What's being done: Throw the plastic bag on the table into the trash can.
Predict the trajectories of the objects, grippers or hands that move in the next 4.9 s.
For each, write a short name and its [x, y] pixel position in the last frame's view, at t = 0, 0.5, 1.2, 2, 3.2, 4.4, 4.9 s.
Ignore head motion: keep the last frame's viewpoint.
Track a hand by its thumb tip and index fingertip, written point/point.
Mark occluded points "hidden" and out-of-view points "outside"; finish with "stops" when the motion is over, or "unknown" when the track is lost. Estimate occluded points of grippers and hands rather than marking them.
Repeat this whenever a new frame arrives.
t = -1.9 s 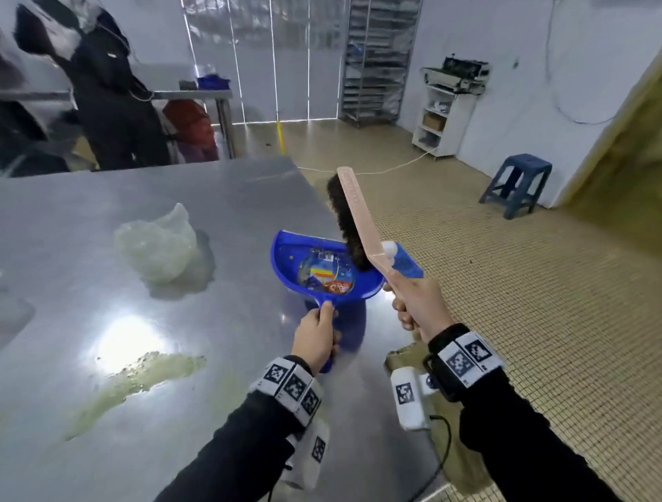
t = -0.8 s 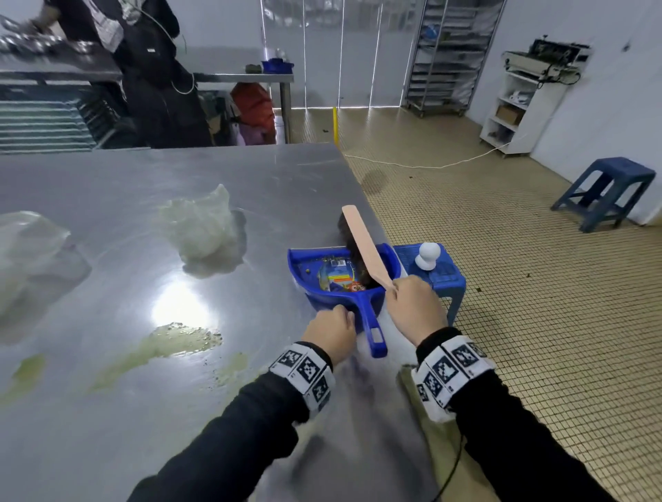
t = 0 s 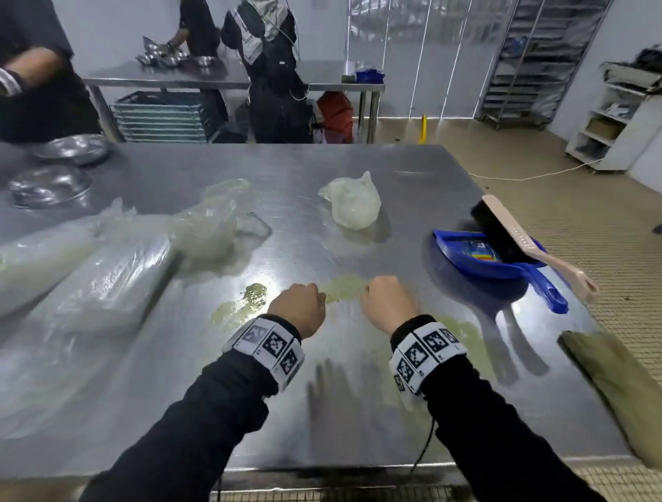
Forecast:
small crumpled plastic bag: [353, 202] [353, 202] [345, 197] [362, 249] hidden outside outside
long crumpled plastic bag: [215, 219] [215, 219] [227, 229] [327, 240] outside outside outside
left hand: [322, 290]/[312, 294] [249, 235]/[226, 215] [231, 237]/[219, 217] [310, 266]/[303, 200] outside outside outside
right hand: [375, 291]/[374, 302] [345, 218]/[354, 208] [341, 216]/[347, 198] [357, 259]/[395, 208] unknown

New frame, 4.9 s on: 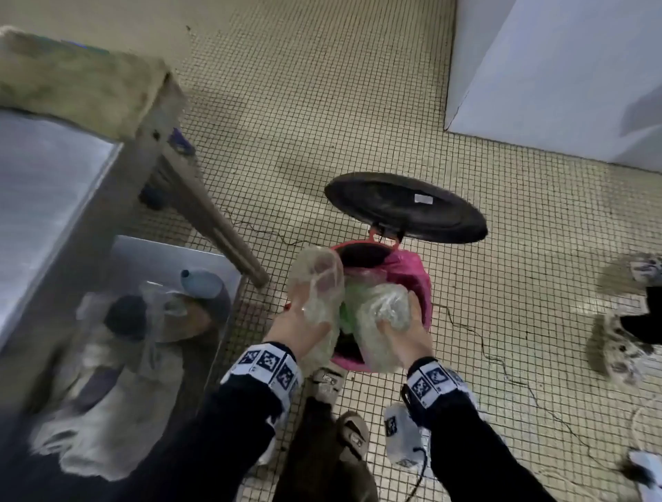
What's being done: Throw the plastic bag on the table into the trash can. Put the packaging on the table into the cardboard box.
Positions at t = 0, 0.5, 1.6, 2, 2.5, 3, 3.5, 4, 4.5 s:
long crumpled plastic bag: [317, 300] [344, 306] hidden hidden hidden hidden hidden hidden hidden
left hand: [328, 322]/[300, 289] [348, 333]/[351, 309] [232, 299]/[230, 283] outside unknown
right hand: [379, 314]/[409, 289] [378, 335]/[385, 319] [305, 293]/[315, 290] outside/[36, 311] outside unknown

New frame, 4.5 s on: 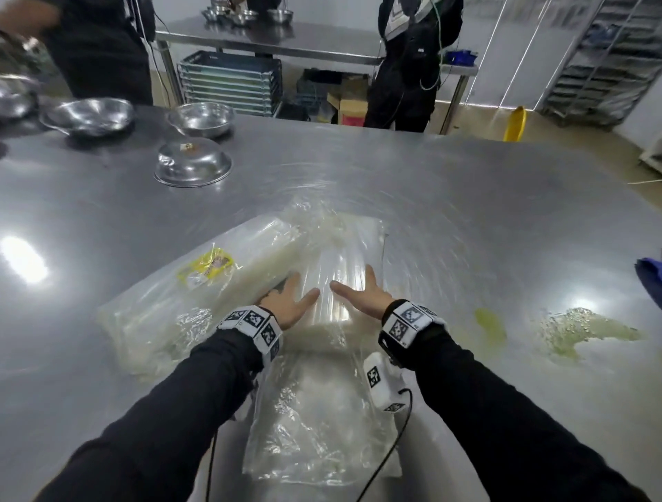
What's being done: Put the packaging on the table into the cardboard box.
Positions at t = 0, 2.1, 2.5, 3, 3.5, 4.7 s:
clear plastic pack with blue label: [331, 295] [288, 360] [273, 368] [276, 342] [264, 364] [189, 487]
left hand: [319, 288]/[294, 270] [216, 312]/[229, 351] [240, 223]/[240, 243] [221, 169]/[222, 237] [224, 233]/[257, 211] [188, 385]/[153, 277]
right hand: [328, 282]/[369, 266] [349, 377]/[350, 335] [287, 350]/[337, 267] [237, 292]/[267, 213] [240, 284]/[284, 208] [247, 432]/[259, 354]

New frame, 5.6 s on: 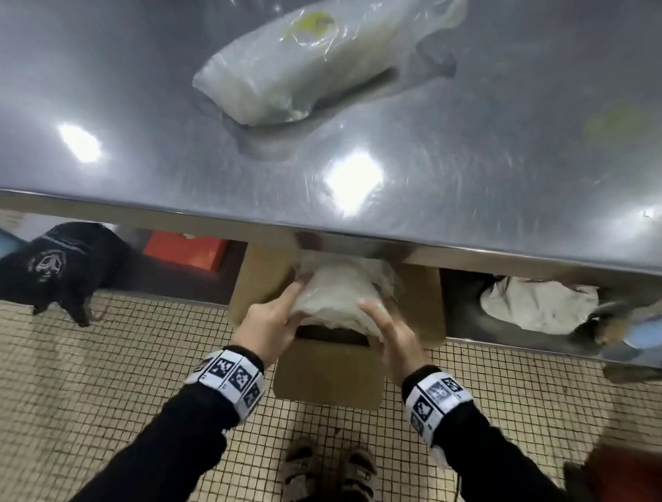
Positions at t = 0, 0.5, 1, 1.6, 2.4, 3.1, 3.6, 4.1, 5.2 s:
clear plastic pack with blue label: [339, 297] [324, 283] [322, 297] stops
clear plastic pack with yellow label: [316, 54] [316, 54] [316, 54] [316, 54] [326, 44] [298, 119] outside outside outside
left hand: [311, 314]/[307, 275] [302, 289]/[293, 265] [314, 289]/[311, 291] [260, 83]/[264, 103] [285, 69]/[282, 44] [289, 63]/[269, 72] outside outside outside
right hand: [363, 337]/[351, 295] [338, 296]/[347, 261] [353, 289]/[356, 291] [347, 119]/[340, 126] [284, 69]/[351, 44] [295, 52]/[356, 67] outside outside outside

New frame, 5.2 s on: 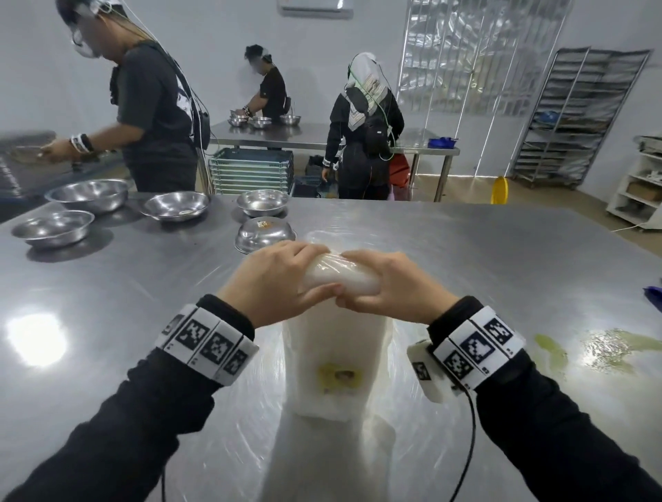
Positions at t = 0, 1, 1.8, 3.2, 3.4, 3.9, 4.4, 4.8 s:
clear plastic pack with blue label: outside outside outside outside outside outside outside [338, 488]
clear plastic pack with yellow label: [336, 336] outside outside outside outside outside outside [387, 483]
left hand: [345, 287]/[327, 252] [368, 469]/[316, 405] outside outside outside outside outside outside/[324, 499]
right hand: [333, 297]/[334, 253] outside/[392, 421] outside outside outside outside outside outside/[395, 488]

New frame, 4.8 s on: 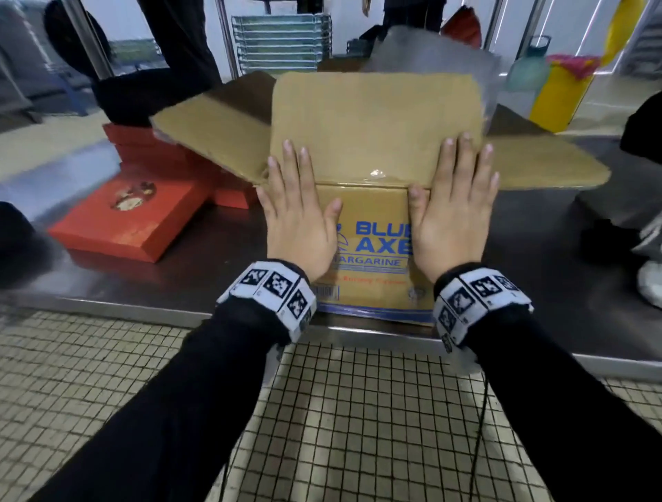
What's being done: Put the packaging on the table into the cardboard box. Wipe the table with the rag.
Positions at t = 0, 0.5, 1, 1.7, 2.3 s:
clear plastic pack with blue label: [324, 129] [329, 118] [327, 173] stops
clear plastic pack with yellow label: [432, 54] [431, 78] [420, 146] stops
cardboard box: [374, 207] [365, 179] [346, 188] stops
left hand: [335, 198]/[299, 154] [335, 256]/[321, 200] unknown
right hand: [414, 180]/[448, 144] [422, 288]/[433, 224] unknown

